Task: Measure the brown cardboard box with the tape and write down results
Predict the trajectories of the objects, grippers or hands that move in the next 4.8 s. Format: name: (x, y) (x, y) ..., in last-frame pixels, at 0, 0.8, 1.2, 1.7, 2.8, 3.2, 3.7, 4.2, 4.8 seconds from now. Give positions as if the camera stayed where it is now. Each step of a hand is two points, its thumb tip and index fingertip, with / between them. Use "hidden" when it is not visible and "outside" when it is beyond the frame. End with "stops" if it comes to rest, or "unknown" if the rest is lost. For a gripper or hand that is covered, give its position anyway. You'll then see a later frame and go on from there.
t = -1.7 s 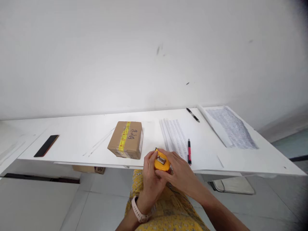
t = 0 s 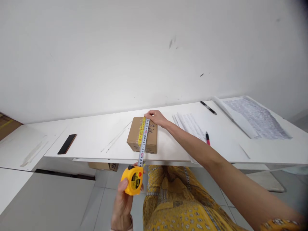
yellow tape measure: (132, 180) (119, 131) (129, 141) (128, 143) (160, 187) (151, 177) (146, 152) (148, 147) (149, 149)
brown cardboard box with yellow tape: (142, 135) (142, 135) (142, 135) (142, 135) (142, 135) (151, 134) (146, 126) stops
left hand: (127, 178)/(136, 167) (116, 125)/(125, 127) (124, 137)/(134, 136) (123, 141)/(134, 139) (157, 195)/(158, 171) (148, 181)/(150, 163) (142, 149)/(146, 143) (145, 141)/(149, 140) (150, 147)/(150, 141)
right hand: (144, 114)/(147, 119) (162, 136)/(165, 143) (168, 131)/(172, 137) (166, 132)/(169, 135) (167, 134)/(166, 139) (159, 147)/(158, 134) (150, 116)/(150, 116) (150, 110)/(151, 114) (146, 109)/(152, 113)

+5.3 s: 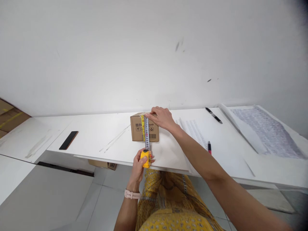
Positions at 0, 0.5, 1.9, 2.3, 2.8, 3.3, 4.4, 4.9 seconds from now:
yellow tape measure: (145, 158) (144, 180) (199, 131) (199, 133) stops
red and black pen: (209, 148) (209, 148) (238, 144) (239, 150) (238, 153) stops
left hand: (146, 156)/(147, 150) (143, 181)/(143, 166) (198, 143)/(205, 134) (209, 176)/(216, 166) (218, 172)/(221, 165) (215, 170)/(222, 165) stops
right hand: (146, 112)/(152, 116) (159, 135)/(154, 131) (242, 148)/(238, 142) (231, 143)/(219, 146) (217, 148)/(221, 152) (218, 150)/(226, 156) stops

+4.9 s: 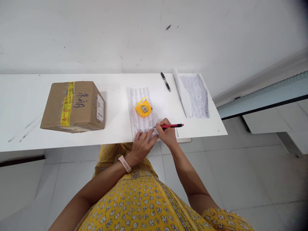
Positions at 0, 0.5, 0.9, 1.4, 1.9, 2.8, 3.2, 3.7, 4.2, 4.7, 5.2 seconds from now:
yellow tape measure: (143, 108) (143, 108) (143, 108) (143, 108) (143, 108) (137, 109) (102, 152) (65, 171) (78, 181) (54, 195) (64, 185)
red and black pen: (170, 126) (169, 126) (170, 126) (170, 125) (171, 126) (154, 126) stops
left hand: (152, 141)/(158, 135) (153, 141)/(158, 136) (153, 140)/(157, 136) (153, 140)/(157, 136) (152, 141)/(158, 136) (135, 149)/(140, 141) (107, 164)/(91, 150) (73, 177)/(69, 148) (95, 186)/(88, 159) (49, 191)/(74, 169) (28, 196)/(60, 156)
right hand: (157, 124)/(161, 128) (157, 123)/(161, 128) (158, 124)/(162, 128) (158, 123)/(162, 128) (159, 123)/(162, 128) (133, 114)/(137, 101) (107, 156)/(103, 140) (85, 165)/(80, 147) (80, 172)/(92, 159) (55, 72)/(75, 78) (61, 85)/(74, 91)

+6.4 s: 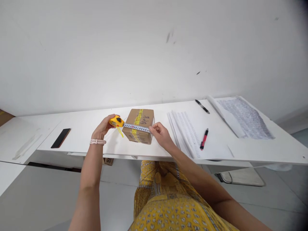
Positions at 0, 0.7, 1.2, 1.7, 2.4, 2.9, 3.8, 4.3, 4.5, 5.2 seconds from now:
yellow tape measure: (116, 122) (115, 128) (117, 155) (120, 168) (128, 148) (118, 157) (133, 135) (132, 142) (133, 141) (136, 146)
brown cardboard box with yellow tape: (139, 125) (139, 125) (139, 125) (139, 125) (146, 127) (141, 134) (144, 138) (143, 137) (143, 138) (141, 139)
left hand: (116, 115)/(120, 117) (114, 123)/(120, 123) (121, 157)/(128, 146) (113, 176)/(119, 152) (125, 153)/(128, 141) (110, 165)/(117, 143) (128, 128)/(125, 126) (128, 140)/(125, 133) (128, 141)/(125, 129) (132, 148)/(128, 132)
right hand: (150, 127)/(153, 131) (146, 127)/(152, 131) (149, 132)/(150, 133) (153, 137)/(154, 126) (155, 134)/(155, 123) (144, 120)/(141, 119) (145, 129)/(139, 127) (144, 128)/(136, 126) (143, 132)/(135, 128) (138, 135)/(136, 134)

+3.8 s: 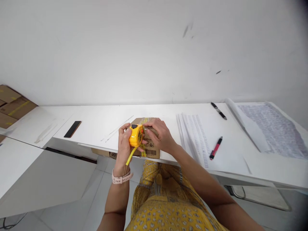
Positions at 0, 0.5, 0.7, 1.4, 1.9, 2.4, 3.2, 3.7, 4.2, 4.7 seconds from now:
yellow tape measure: (136, 135) (134, 142) (135, 142) (135, 148) (136, 149) (139, 129) (136, 147) (139, 138) stops
brown cardboard box with yellow tape: (147, 139) (145, 139) (145, 140) (143, 142) (143, 142) (145, 132) (147, 123) (147, 118) stops
left hand: (131, 128)/(129, 125) (130, 141)/(129, 132) (129, 142)/(129, 129) (133, 149)/(132, 132) (132, 142)/(131, 138) (136, 122)/(137, 123) (132, 138)/(140, 138) (135, 128)/(145, 132) (138, 129)/(145, 131) (138, 131)/(144, 132)
right hand: (149, 130)/(143, 127) (148, 129)/(140, 126) (146, 133)/(138, 128) (141, 136)/(139, 134) (138, 129)/(136, 128) (141, 114)/(140, 117) (149, 106)/(148, 108) stops

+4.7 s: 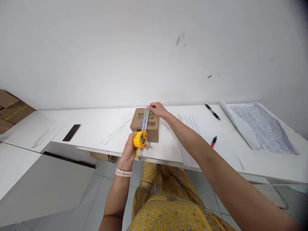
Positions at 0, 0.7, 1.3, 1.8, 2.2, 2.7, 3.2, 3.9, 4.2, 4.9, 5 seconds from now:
yellow tape measure: (140, 139) (178, 150) (208, 123) (199, 118) stops
red and black pen: (214, 142) (214, 142) (218, 146) (242, 152) (225, 138) (228, 142) (224, 143) stops
left hand: (137, 131)/(143, 132) (174, 149)/(169, 135) (206, 126)/(208, 115) (206, 166)/(208, 158) (202, 155)/(203, 150) (208, 158)/(208, 149) stops
right hand: (148, 108)/(148, 111) (183, 139)/(177, 140) (219, 139)/(213, 134) (228, 143)/(223, 144) (213, 131)/(212, 131) (211, 137)/(216, 141) stops

